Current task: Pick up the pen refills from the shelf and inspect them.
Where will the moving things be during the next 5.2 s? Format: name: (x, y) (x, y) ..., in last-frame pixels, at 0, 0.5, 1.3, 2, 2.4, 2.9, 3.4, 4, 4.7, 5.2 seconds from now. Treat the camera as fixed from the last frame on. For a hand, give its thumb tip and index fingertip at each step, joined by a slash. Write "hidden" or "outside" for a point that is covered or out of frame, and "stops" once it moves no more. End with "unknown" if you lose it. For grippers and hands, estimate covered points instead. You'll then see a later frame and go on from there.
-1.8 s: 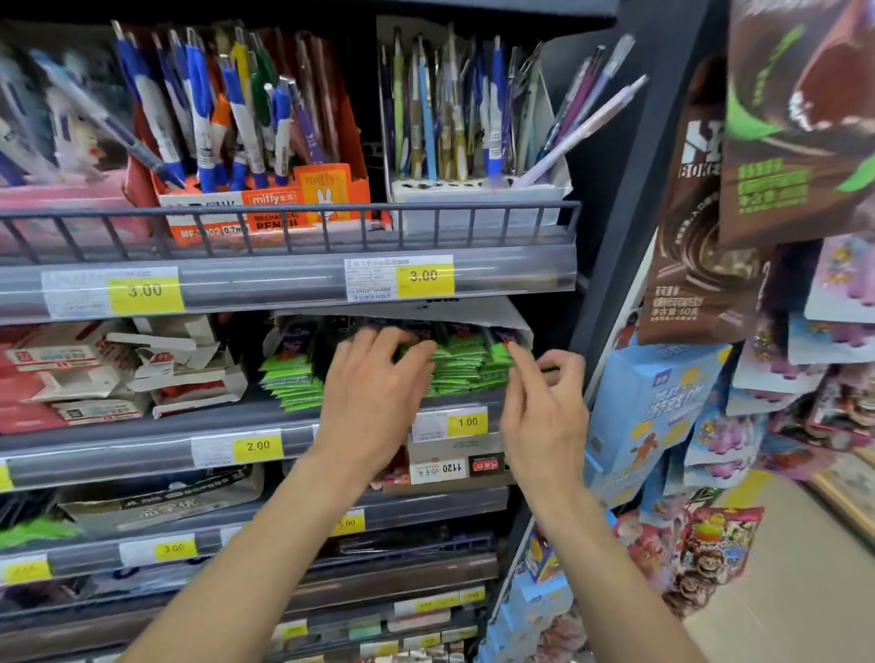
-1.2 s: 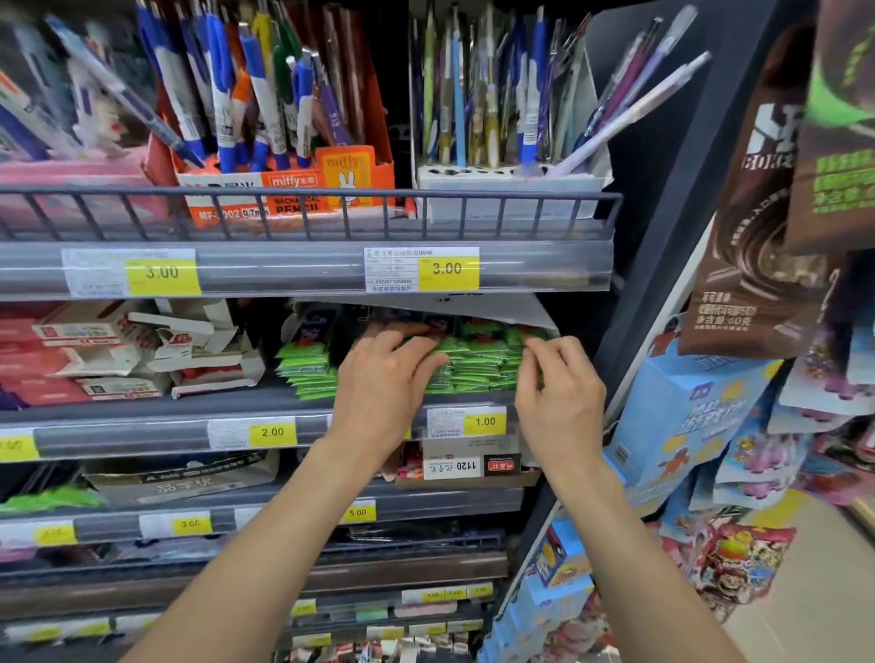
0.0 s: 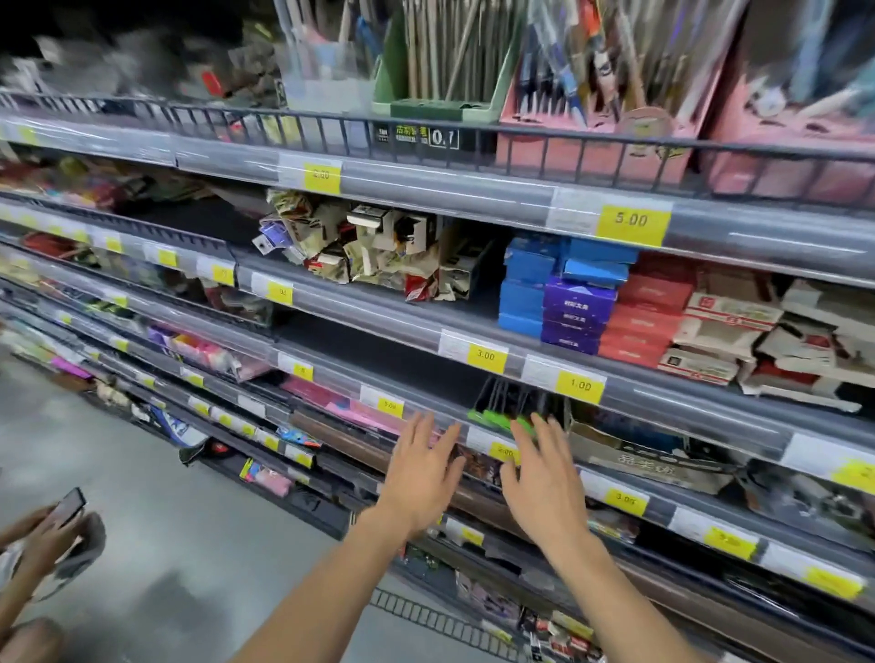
bunch of green pen refill packs: (509, 407) (511, 417) (473, 411) (429, 438) (423, 433) (438, 431) (427, 416) (393, 421) (418, 420) (405, 410)
black and green pen refill pack: hidden hidden hidden (517, 407) (522, 413) (452, 404) (437, 408) (403, 418) (429, 421) hidden
green cartoon pen refill pack: hidden hidden hidden hidden hidden (505, 402) (505, 402) (514, 409) (444, 395) (413, 409)
left hand: (459, 453)/(453, 416) (508, 400)/(483, 407) (467, 416)/(460, 405) (441, 444)/(451, 449) (437, 440)/(443, 443) (454, 398)/(477, 431) (458, 415)/(467, 429) (414, 418)/(427, 427) (431, 400)/(451, 419) (431, 412)/(446, 425)
right hand: (508, 456)/(518, 420) (501, 466)/(509, 432) (498, 437)/(515, 430) (516, 436)/(525, 427) (535, 424)/(537, 442) (460, 445)/(470, 430) (426, 454)/(440, 439) (508, 418)/(530, 430) (461, 432)/(468, 433) (416, 443)/(425, 435)

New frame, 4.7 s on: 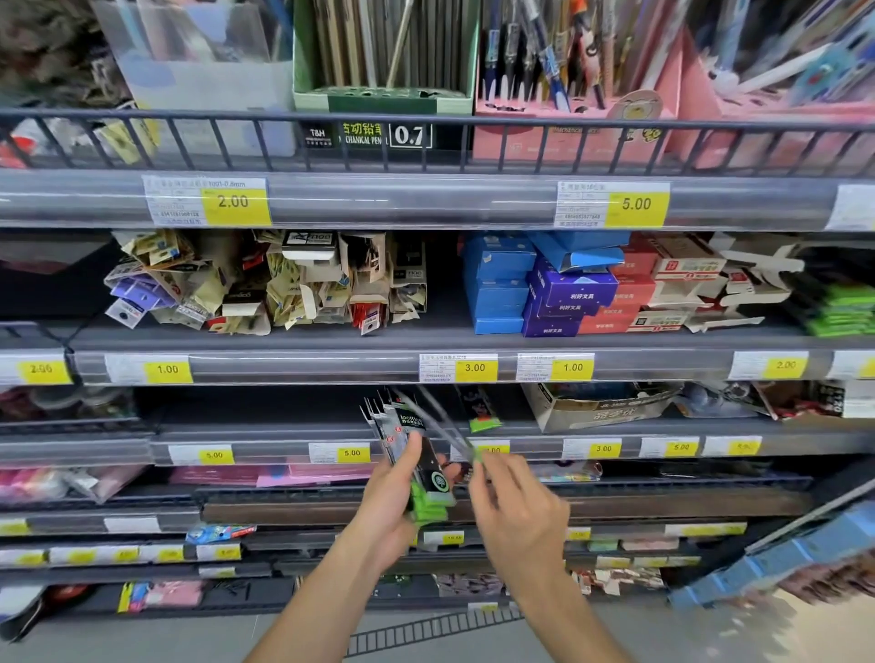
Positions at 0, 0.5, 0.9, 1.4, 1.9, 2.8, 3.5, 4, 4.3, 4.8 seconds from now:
bunch of green pen refill packs: (414, 462) (402, 458) (373, 474) (363, 474) (368, 473) (493, 508) outside outside outside outside
green cartoon pen refill pack: (447, 427) (411, 454) (380, 469) (370, 468) (375, 468) hidden hidden hidden hidden hidden
green cartoon pen refill pack: (479, 407) (479, 407) (476, 405) (471, 401) (493, 406) (532, 496) outside outside outside outside
left hand: (423, 435)/(440, 444) (433, 449)/(437, 453) (392, 471)/(405, 468) (380, 473)/(389, 468) (388, 473)/(393, 467) (536, 551)/(532, 513) outside outside outside outside
right hand: (480, 458)/(484, 456) (435, 491)/(437, 477) (475, 417)/(495, 416) (462, 415)/(484, 420) (473, 414)/(486, 412) (546, 541)/(551, 529) outside outside outside outside

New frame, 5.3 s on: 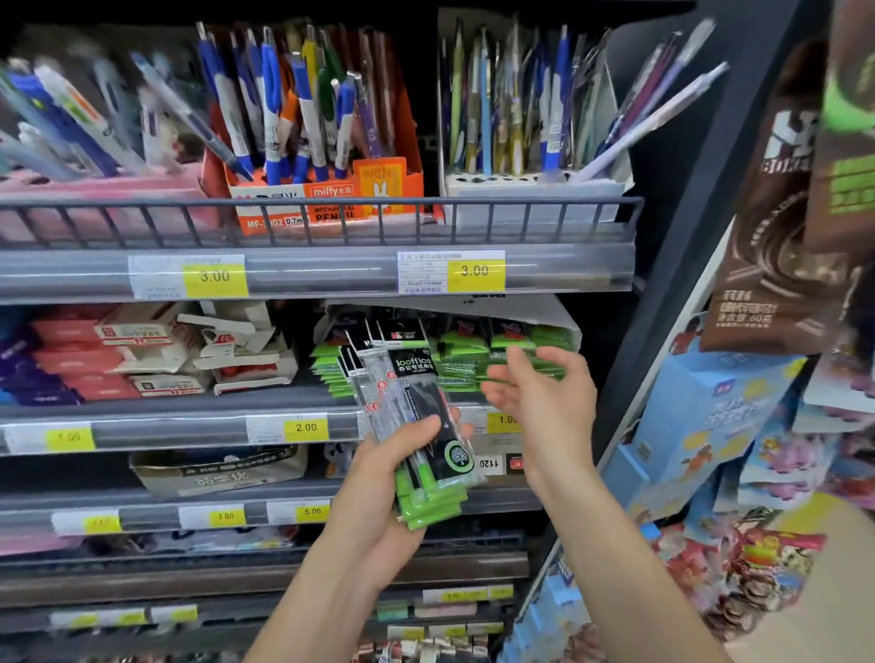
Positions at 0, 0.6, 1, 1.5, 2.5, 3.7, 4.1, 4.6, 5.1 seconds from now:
bunch of green pen refill packs: (407, 431) (392, 421) (381, 434) (352, 430) (347, 431) (339, 438) (358, 441) (352, 441) (362, 434)
black ioffice pen refill pack: (432, 410) (418, 398) (417, 404) (422, 393) (425, 374) (477, 355) (477, 348) (468, 338) hidden
left hand: (448, 432)/(459, 413) (425, 412)/(440, 406) (413, 422)/(421, 412) (400, 426)/(399, 407) (379, 429)/(387, 408) (374, 439)/(379, 412) (395, 447)/(407, 421) (387, 446)/(397, 423) (389, 413)/(403, 413)
right hand: (515, 344)/(532, 346) (474, 402)/(465, 405) (451, 436)/(450, 413) (455, 439)/(453, 457) (471, 392)/(480, 413) (529, 373)/(537, 395) (492, 358)/(479, 364) (466, 344)/(469, 333) (407, 435)/(401, 421)

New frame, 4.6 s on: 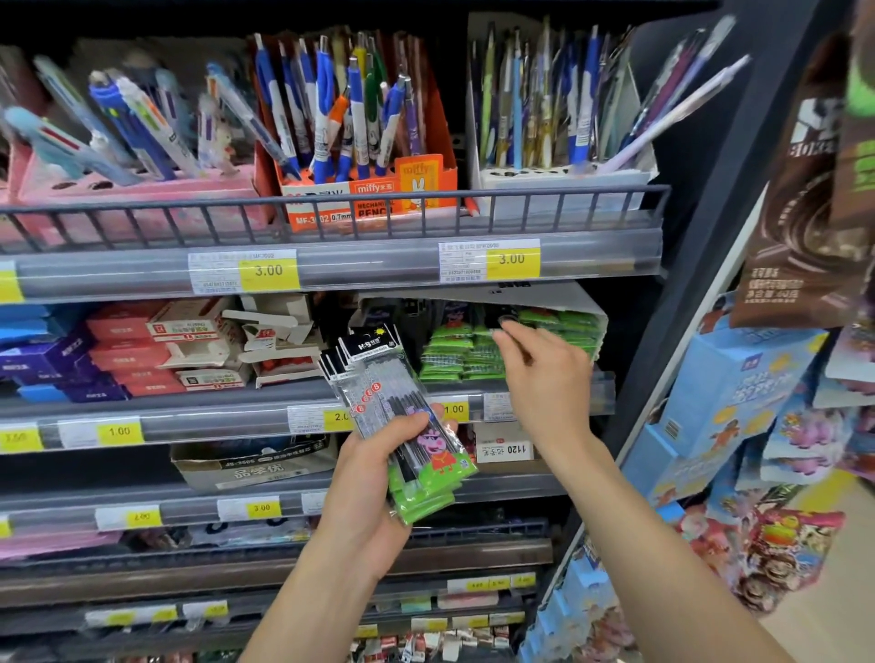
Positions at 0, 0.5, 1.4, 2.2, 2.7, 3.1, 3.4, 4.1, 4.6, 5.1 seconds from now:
bunch of green pen refill packs: (399, 424) (407, 418) (365, 420) (363, 420) (343, 436) (348, 441) (329, 446) (309, 437) (297, 429) (297, 439)
green cartoon pen refill pack: hidden (417, 404) (458, 339) (461, 331) hidden hidden hidden hidden hidden hidden
green cartoon pen refill pack: hidden hidden hidden hidden (373, 409) (393, 391) (387, 350) (366, 331) (350, 330) (350, 330)
green cartoon pen refill pack: hidden hidden hidden hidden hidden hidden hidden hidden (328, 412) (410, 364)
left hand: (437, 426)/(438, 407) (436, 395)/(443, 398) (403, 414)/(408, 400) (365, 406)/(399, 407) (369, 406)/(388, 404) (364, 420)/(376, 416) (341, 427)/(356, 425) (302, 416)/(335, 415) (329, 416)/(339, 410) (319, 418)/(338, 417)
right hand: (500, 331)/(501, 321) (456, 414)/(447, 402) (468, 356)/(464, 358) (465, 367)/(465, 367) (407, 440)/(395, 463) (425, 424)/(418, 447) (417, 374)/(409, 391) (387, 339)/(406, 317) (356, 444)/(334, 463) (433, 381)/(429, 397)

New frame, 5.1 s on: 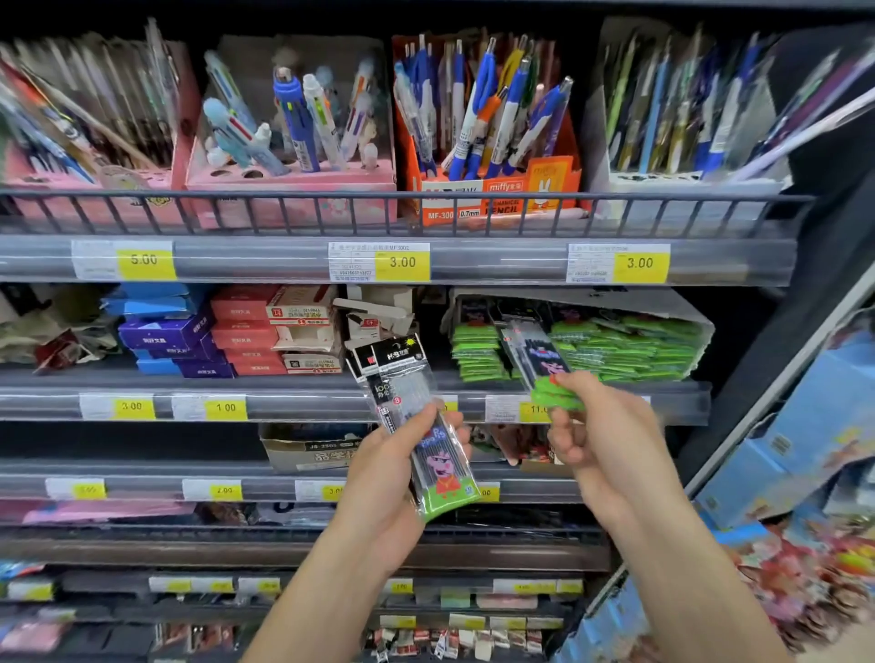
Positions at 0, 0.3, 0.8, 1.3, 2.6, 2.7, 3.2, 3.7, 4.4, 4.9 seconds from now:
bunch of green pen refill packs: (417, 427) (426, 428) (415, 431) (414, 433) (432, 434) (435, 431) (442, 430) (448, 427) (453, 430) (474, 427)
green cartoon pen refill pack: (539, 361) (498, 326) (482, 323) (473, 318) stops
green cartoon pen refill pack: hidden hidden hidden hidden (548, 377) (577, 352) (545, 330) (577, 341) (582, 324) hidden
left hand: (440, 408)/(455, 408) (446, 409)/(458, 409) (420, 408)/(448, 411) (419, 414)/(448, 413) (428, 400)/(470, 404) (432, 400)/(471, 408) (437, 396)/(479, 405) (443, 392)/(485, 398) (448, 398)/(489, 407) (460, 391)/(511, 405)
right hand: (552, 379)/(550, 395) (508, 327)/(506, 337) (500, 339)/(504, 318) (480, 316)/(498, 299) (578, 406)/(566, 419) (605, 381)/(610, 397) (586, 351)/(621, 358) (606, 345)/(625, 358) (585, 331)/(591, 309) (567, 338)/(565, 315)

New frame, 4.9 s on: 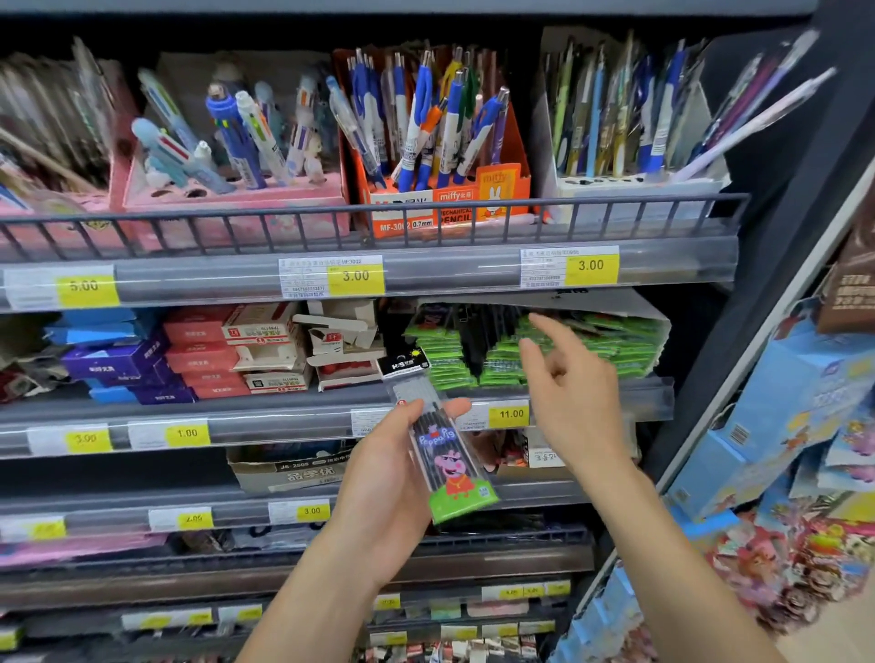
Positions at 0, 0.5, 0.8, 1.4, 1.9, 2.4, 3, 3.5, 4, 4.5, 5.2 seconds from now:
green cartoon pen refill pack: hidden (492, 375) (479, 331) (471, 342) (501, 330) (456, 336) (446, 331) (436, 328) hidden hidden hidden
left hand: (421, 402)/(474, 413) (425, 339)/(406, 323) (427, 339)/(419, 327) (425, 342)/(423, 323) (426, 345)/(425, 322) (426, 347)/(430, 322) (430, 345)/(427, 325) (436, 345)/(424, 319) (480, 348)/(442, 303) (486, 324)/(465, 298) (476, 323)/(470, 297)
right hand: (525, 342)/(523, 319) (516, 383)/(516, 354) (496, 330)/(492, 309) (486, 345)/(479, 357) (508, 334)/(511, 335) (468, 338)/(457, 344) (459, 313)/(449, 321) (456, 338)/(451, 309) (620, 312)/(634, 295) (597, 316)/(601, 299) (592, 326)/(604, 306)

